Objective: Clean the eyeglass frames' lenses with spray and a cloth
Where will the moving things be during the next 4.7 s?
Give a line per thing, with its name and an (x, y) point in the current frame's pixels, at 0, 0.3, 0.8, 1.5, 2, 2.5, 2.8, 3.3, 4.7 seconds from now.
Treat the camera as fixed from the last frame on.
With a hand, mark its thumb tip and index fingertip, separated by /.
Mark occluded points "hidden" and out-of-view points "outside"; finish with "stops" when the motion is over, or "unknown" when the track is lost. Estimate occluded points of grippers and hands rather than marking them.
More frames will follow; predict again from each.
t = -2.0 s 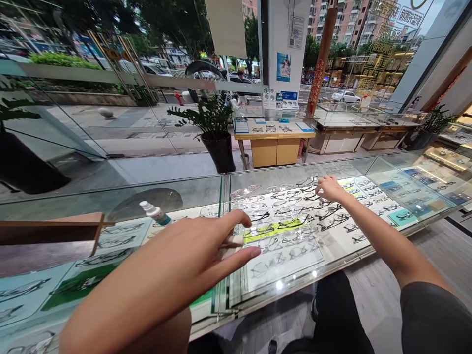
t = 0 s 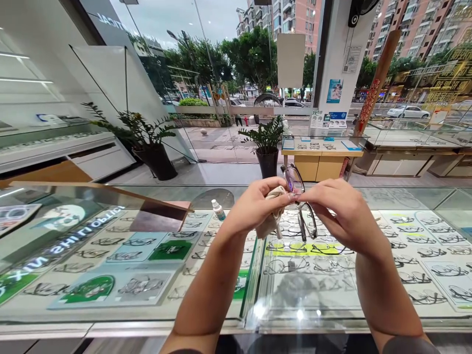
black-framed eyeglasses with price tag: (301, 202) (296, 198) (298, 196) (302, 191) (311, 185) (312, 183) (322, 186) (325, 182) (320, 179)
beige cleaning cloth: (271, 213) (274, 207) (276, 205) (273, 212) (279, 220) (273, 217) (254, 216) (251, 202) hidden
left hand: (301, 198)/(293, 197) (305, 195)/(291, 195) (303, 193)/(288, 196) (288, 179)/(290, 182) (308, 205)/(299, 204) (295, 198)/(289, 199) (268, 181)/(256, 177) (254, 162)/(246, 165) (306, 197)/(302, 196)
right hand: (309, 202)/(294, 202) (302, 199)/(304, 200) (297, 197)/(303, 204) (306, 190)/(308, 194) (313, 183)/(310, 185) (315, 184)/(318, 190) (323, 185)/(332, 194) (328, 178)/(329, 184) (323, 175)/(324, 181)

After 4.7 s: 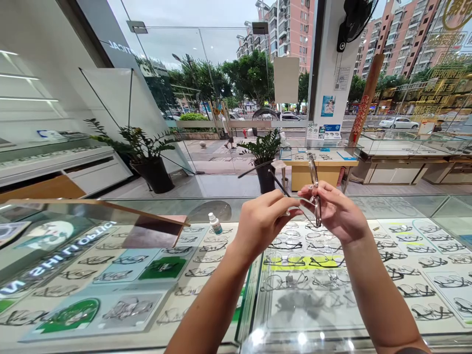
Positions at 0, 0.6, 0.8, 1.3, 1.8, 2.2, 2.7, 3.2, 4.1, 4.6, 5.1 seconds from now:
black-framed eyeglasses with price tag: (314, 191) (337, 178) (336, 180) (343, 181) (314, 206) (299, 241) (306, 221) (292, 236) (291, 239) (300, 230) (302, 229)
beige cleaning cloth: hidden (285, 210) (286, 213) (254, 220) (221, 285) (221, 280) stops
small spray bottle with white cap: (215, 223) (215, 223) (215, 223) (215, 223) (215, 223) (216, 223) (263, 221) (271, 236) (275, 238) (284, 245) (252, 231)
left hand: (301, 209)/(298, 208) (298, 203)/(291, 209) (301, 209)/(298, 209) (251, 218)/(260, 211) (229, 250)/(229, 245) (227, 220)/(219, 218) (259, 203)/(267, 216) (267, 217)/(277, 237) (284, 229)/(276, 239) (298, 244)/(284, 246) unknown
right hand: (316, 188)/(317, 193) (339, 177)/(340, 179) (342, 177)/(340, 179) (348, 178)/(345, 182) (313, 214)/(314, 211) (299, 247)/(301, 247) (306, 222)/(307, 223) (291, 235)/(295, 240) (290, 239)/(295, 243) (299, 230)/(301, 234) (301, 229)/(304, 232)

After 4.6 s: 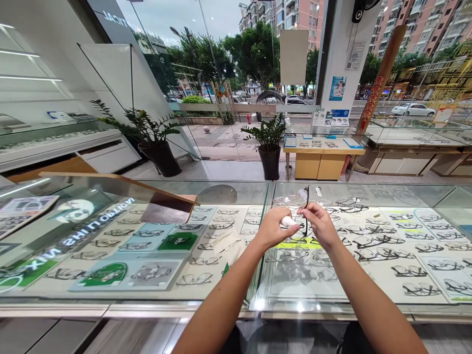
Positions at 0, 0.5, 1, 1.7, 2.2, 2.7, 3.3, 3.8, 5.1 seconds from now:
black-framed eyeglasses with price tag: (303, 210) (305, 210) (307, 209) (310, 208) (306, 209) (306, 209) (309, 209) (322, 207) (316, 210)
beige cleaning cloth: (230, 247) (230, 247) (230, 247) (230, 247) (230, 247) (230, 248) (250, 248) (299, 233) (302, 227)
small spray bottle with white cap: (288, 222) (257, 211) (240, 204) stops
right hand: (303, 210)/(304, 215) (305, 209)/(307, 213) (307, 208)/(308, 211) (308, 206)/(310, 208) (306, 208)/(308, 209) (305, 208)/(307, 209) (308, 207)/(307, 209) (323, 207)/(318, 208) (316, 214)/(314, 216)

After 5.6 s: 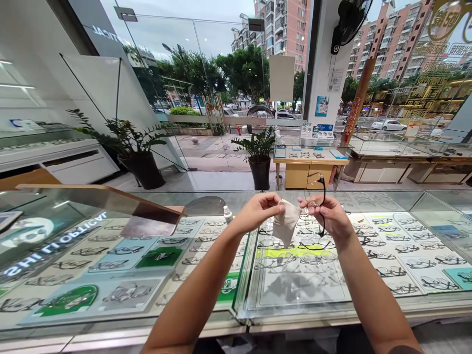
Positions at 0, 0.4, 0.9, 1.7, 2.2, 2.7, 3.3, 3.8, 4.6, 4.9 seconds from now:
black-framed eyeglasses with price tag: (317, 205) (319, 207) (308, 220) (306, 209) (304, 202) (313, 187) (309, 181) (308, 180) (302, 178) (301, 179)
beige cleaning cloth: (286, 221) (275, 233) (274, 225) (291, 223) (288, 224) (290, 207) (288, 202) (290, 205) (290, 204) (290, 209)
left hand: (289, 209)/(280, 211) (278, 217)/(271, 220) (283, 219)/(271, 218) (299, 200)/(290, 203) (300, 194)/(293, 198) (292, 184)/(288, 184) (285, 181)/(283, 176) (289, 189)/(290, 192) (299, 194)/(291, 197) (297, 191)/(294, 195)
right hand: (319, 209)/(315, 211) (326, 215)/(324, 219) (321, 237)/(321, 238) (315, 221)/(316, 226) (298, 205)/(304, 212) (308, 186)/(311, 192) (307, 179)/(308, 183) (307, 180)/(308, 186) (297, 178)/(299, 184) (297, 180)/(299, 185)

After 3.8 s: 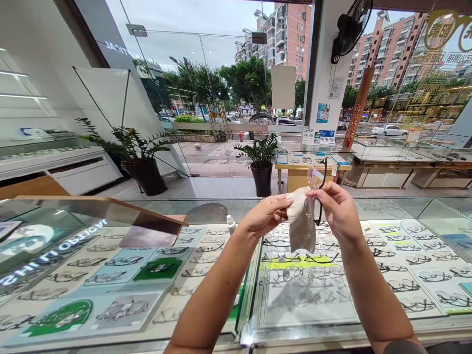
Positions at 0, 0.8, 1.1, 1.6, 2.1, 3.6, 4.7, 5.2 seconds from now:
black-framed eyeglasses with price tag: (318, 191) (310, 188) (309, 189) (308, 189) (305, 190) (306, 188) (309, 186) (311, 188)
beige cleaning cloth: (302, 219) (302, 218) (302, 224) (296, 234) (300, 226) (291, 226) (296, 225) (300, 214)
left hand: (297, 199)/(297, 202) (307, 205)/(298, 207) (305, 201)/(302, 206) (309, 207)/(306, 211) (307, 210)/(308, 205) (300, 199)/(290, 195) (308, 204)/(294, 200) (307, 206)/(298, 201)
right hand: (317, 191)/(317, 196) (306, 188)/(306, 193) (306, 190)/(307, 195) (308, 192)/(310, 196) (305, 194)/(306, 198) (305, 194)/(305, 196) (309, 191)/(307, 192) (312, 191)/(311, 194)

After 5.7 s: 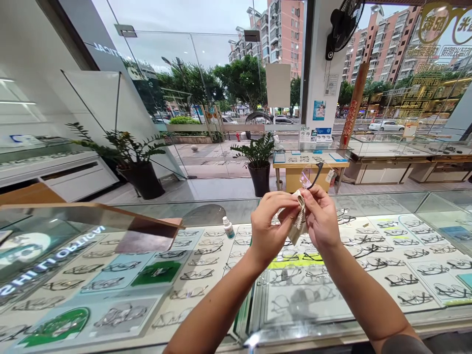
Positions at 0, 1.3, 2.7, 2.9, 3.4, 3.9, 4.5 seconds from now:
black-framed eyeglasses with price tag: (308, 187) (302, 186) (299, 186) (297, 187) (296, 187) (293, 198) (279, 208)
beige cleaning cloth: (297, 218) (291, 214) (293, 210) (289, 211) (288, 209) (276, 213) (266, 207)
left hand: (297, 207)/(301, 207) (301, 207)/(286, 197) (304, 203)/(300, 201) (292, 197)/(295, 202) (294, 197)/(296, 205) (268, 178)/(280, 188) (261, 176)/(274, 183)
right hand: (304, 190)/(305, 194) (301, 191)/(301, 192) (298, 192)/(297, 195) (296, 197)/(295, 198) (296, 195)/(294, 196) (293, 196)/(294, 203) (277, 208)/(281, 213)

